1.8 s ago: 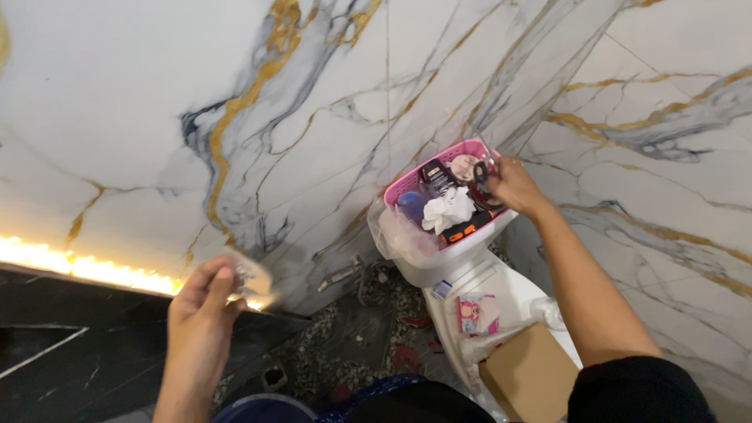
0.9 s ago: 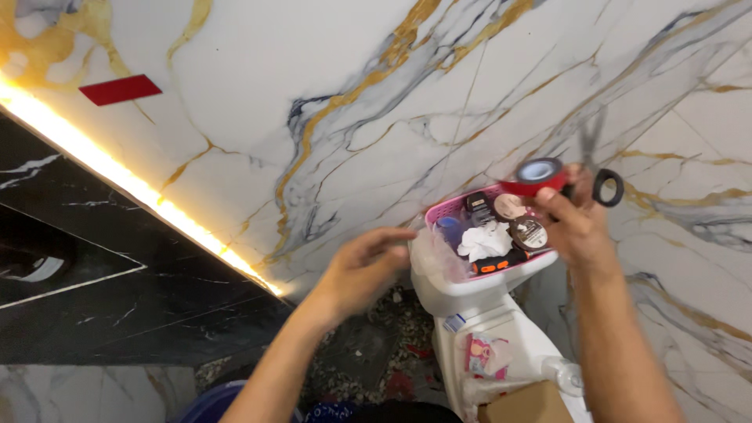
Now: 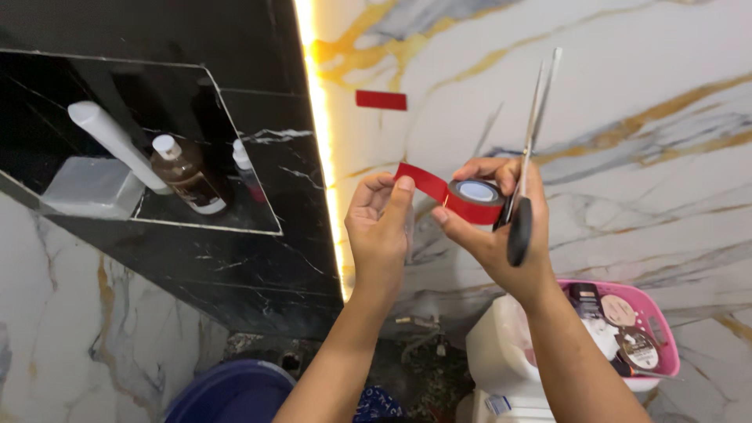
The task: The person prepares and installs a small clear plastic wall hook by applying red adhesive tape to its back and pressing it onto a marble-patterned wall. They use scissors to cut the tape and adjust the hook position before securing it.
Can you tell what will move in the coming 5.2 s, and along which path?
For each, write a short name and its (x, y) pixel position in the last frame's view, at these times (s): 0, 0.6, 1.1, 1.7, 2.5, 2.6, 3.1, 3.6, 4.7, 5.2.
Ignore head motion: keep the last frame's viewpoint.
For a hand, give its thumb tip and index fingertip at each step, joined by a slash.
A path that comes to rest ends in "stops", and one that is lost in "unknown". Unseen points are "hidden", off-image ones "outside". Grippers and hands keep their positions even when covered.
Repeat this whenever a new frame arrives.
clear plastic wall hook: (408, 233) (388, 177) (386, 176) (385, 185) (385, 166) (386, 166) (388, 165) (391, 167) (372, 240) hidden
black-handled scissors: (525, 170) (455, 181) (452, 174) (440, 195) (456, 155) (455, 155) (454, 152) (444, 156) (563, 222) (597, 310)
roll of red adhesive tape: (475, 200) (437, 153) (437, 152) (438, 177) (442, 146) (442, 145) (440, 145) (434, 144) (524, 207) (585, 302)
left hand: (404, 181)/(399, 180) (371, 136)/(380, 139) (372, 142)/(377, 143) (375, 151)/(377, 152) (370, 140)/(379, 144) (374, 140)/(381, 143) (372, 140)/(379, 142) (375, 143)/(379, 146) (413, 235)/(399, 194) (522, 311)/(526, 292)
right hand: (441, 210)/(498, 188) (408, 146)/(448, 136) (413, 140)/(419, 128) (412, 175)/(421, 155) (419, 138)/(428, 134) (419, 136)/(432, 135) (417, 136)/(431, 136) (418, 134)/(432, 131) (481, 209)/(486, 206) (543, 310)/(543, 293)

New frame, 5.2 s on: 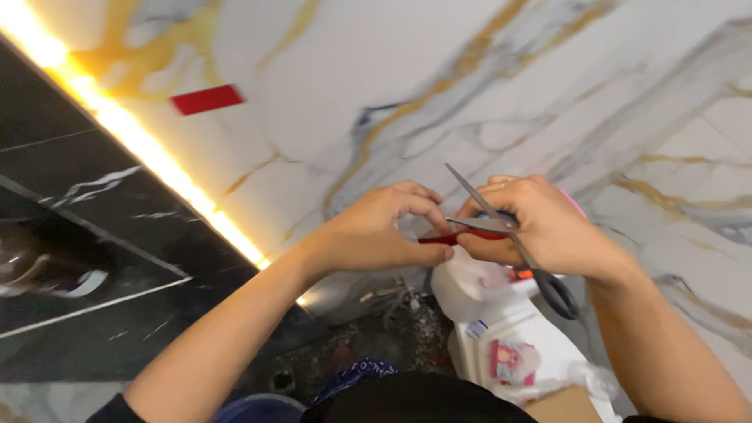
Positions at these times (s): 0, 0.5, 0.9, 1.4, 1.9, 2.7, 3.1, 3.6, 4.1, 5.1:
black-handled scissors: (508, 228) (593, 241) (539, 336) (468, 404) (469, 401) (544, 279) (546, 279) (537, 280) (536, 278) (527, 280)
roll of red adhesive tape: (496, 226) (559, 258) (530, 253) (506, 249) (506, 227) (543, 212) (551, 214) (555, 225) (544, 227) (518, 243)
left hand: (445, 258)/(446, 236) (516, 241)/(511, 233) (472, 261)/(450, 259) (485, 244)/(482, 249) (476, 235)/(473, 240) (513, 223)/(508, 230) (523, 224)/(516, 232) (526, 234)/(518, 243) (523, 234)/(517, 240) (500, 248)/(495, 251)
right hand: (463, 247)/(458, 231) (554, 248)/(545, 234) (543, 322)/(536, 313) outside/(483, 407) outside/(485, 402) (572, 319)/(536, 288) (571, 322)/(538, 293) (537, 311)/(535, 284) (534, 310)/(534, 280) (519, 317)/(528, 288)

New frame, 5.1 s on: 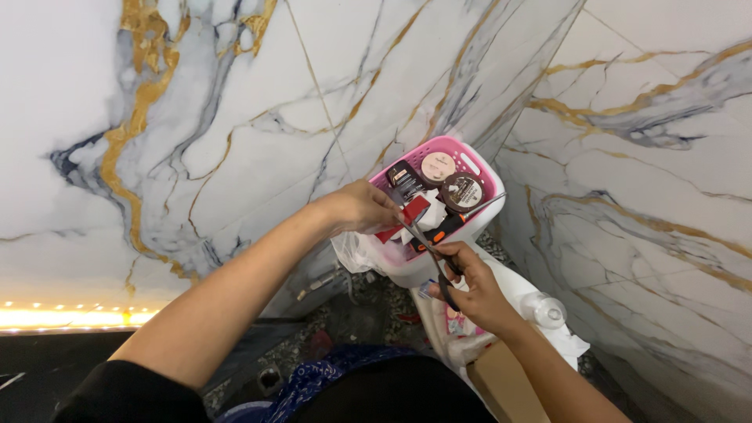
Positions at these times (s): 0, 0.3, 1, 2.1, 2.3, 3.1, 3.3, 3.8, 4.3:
clear plastic wall hook: hidden hidden hidden hidden hidden hidden hidden (184, 302) (130, 363)
black-handled scissors: (430, 249) (434, 252) (443, 268) (425, 238) (424, 233) (420, 222) (444, 177) (438, 177) (430, 184)
roll of red adhesive tape: (417, 209) (438, 207) (431, 233) (423, 208) (416, 205) (414, 215) stops
short strip of red tape: hidden hidden hidden hidden hidden (376, 215) (354, 217) (204, 208) (129, 269)
left hand: (399, 220)/(399, 222) (401, 222)/(398, 225) (411, 225)/(411, 231) (409, 220)/(405, 222) (409, 215)/(407, 217) (384, 205)/(391, 207) (362, 205)/(368, 202) (176, 246)/(194, 200) (95, 315)/(101, 259)
right hand: (427, 293)/(433, 257) (433, 295)/(439, 259) (454, 303)/(444, 274) (438, 273)/(423, 253) (438, 268)/(426, 250) (419, 253)/(420, 224) (438, 210)/(446, 178) (451, 191)/(432, 164) (144, 281)/(137, 264)

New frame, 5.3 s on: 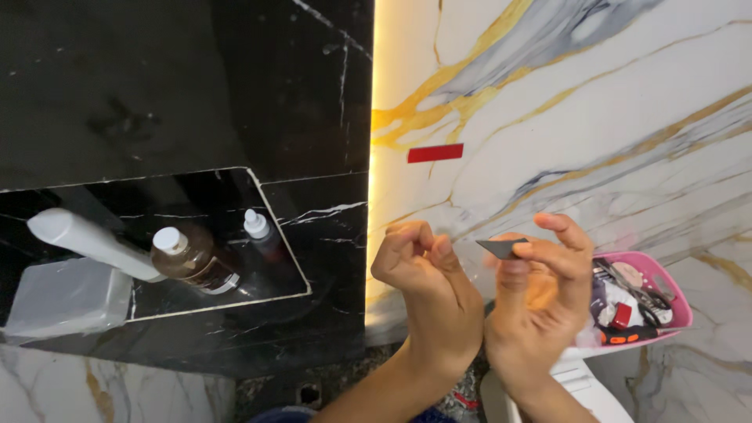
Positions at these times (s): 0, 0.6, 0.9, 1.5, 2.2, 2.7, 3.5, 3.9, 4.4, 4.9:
clear plastic wall hook: hidden hidden (473, 247) (428, 173) (425, 165) (424, 164) (428, 168) (429, 171) (443, 189) (442, 188)
short strip of red tape: (503, 248) (508, 186) (480, 176) (523, 174) (489, 184) (473, 187) (441, 183) (434, 180) (438, 187) (441, 194)
left hand: (448, 239)/(416, 230) (459, 254)/(441, 224) (455, 251)/(451, 247) (413, 193)/(407, 186) (411, 189)/(404, 180) (409, 187)/(403, 179) (410, 186)/(407, 179) (414, 187)/(408, 178) (425, 203)/(422, 196) (426, 208)/(419, 202)
right hand: (510, 258)/(525, 248) (514, 190)/(527, 190) (493, 169)/(497, 172) (536, 183)/(570, 147) (507, 191)/(517, 183) (491, 192)/(496, 185) (460, 181)/(461, 174) (454, 180)/(451, 173) (457, 181)/(454, 178) (462, 186)/(458, 182)

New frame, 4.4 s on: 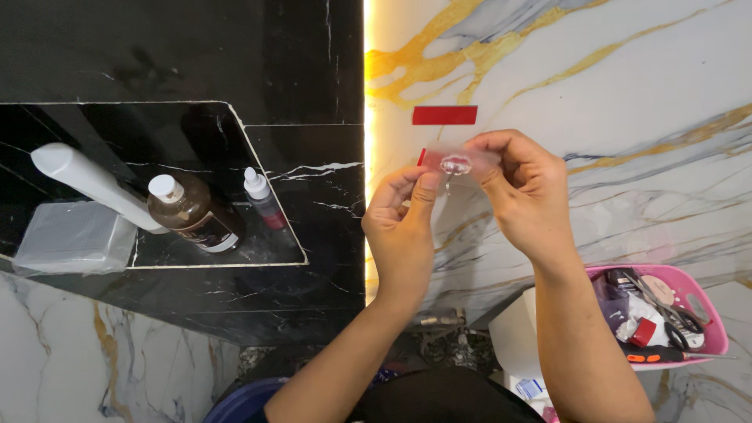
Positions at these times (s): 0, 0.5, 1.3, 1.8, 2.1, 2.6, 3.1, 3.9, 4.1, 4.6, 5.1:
clear plastic wall hook: (455, 165) (453, 162) (456, 166) (462, 168) (462, 169) (466, 167) (473, 172) (458, 176) (457, 176) (454, 169) (443, 143)
short strip of red tape: (449, 161) (451, 169) (450, 176) (452, 181) (454, 183) (457, 182) (464, 186) (455, 189) (454, 189) (454, 183) (446, 155)
left hand: (432, 177)/(431, 171) (431, 182)/(426, 175) (428, 185)/(428, 175) (431, 188)/(435, 178) (431, 187)/(436, 179) (431, 187)/(439, 176) (435, 187)/(438, 175) (429, 190)/(429, 179) (427, 190)/(429, 180) (429, 187)/(419, 166) (418, 166)/(413, 151)
right hand: (471, 156)/(468, 153) (476, 163)/(472, 158) (484, 179)/(472, 170) (476, 191)/(473, 175) (478, 188)/(475, 177) (483, 187)/(478, 174) (492, 187)/(485, 173) (481, 188)/(477, 179) (479, 189)/(475, 180) (478, 183)/(481, 174) (470, 152)/(497, 138)

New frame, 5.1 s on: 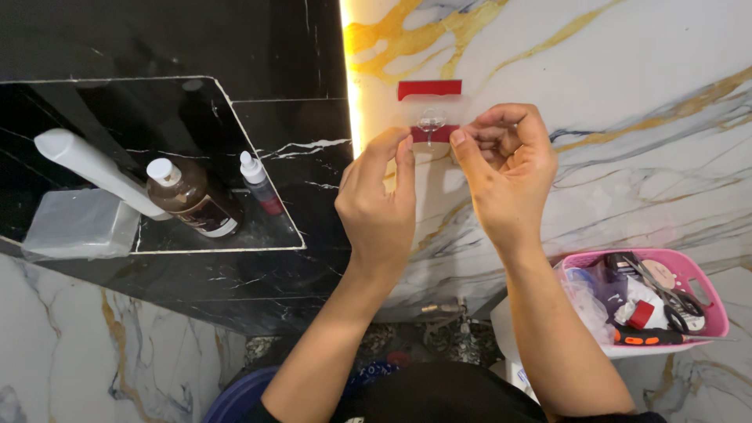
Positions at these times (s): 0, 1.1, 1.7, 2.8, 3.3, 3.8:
left hand: (406, 145)/(400, 129) (404, 148)/(412, 99) stops
right hand: (460, 131)/(486, 117) (454, 131)/(457, 98) (452, 129)/(455, 96) stops

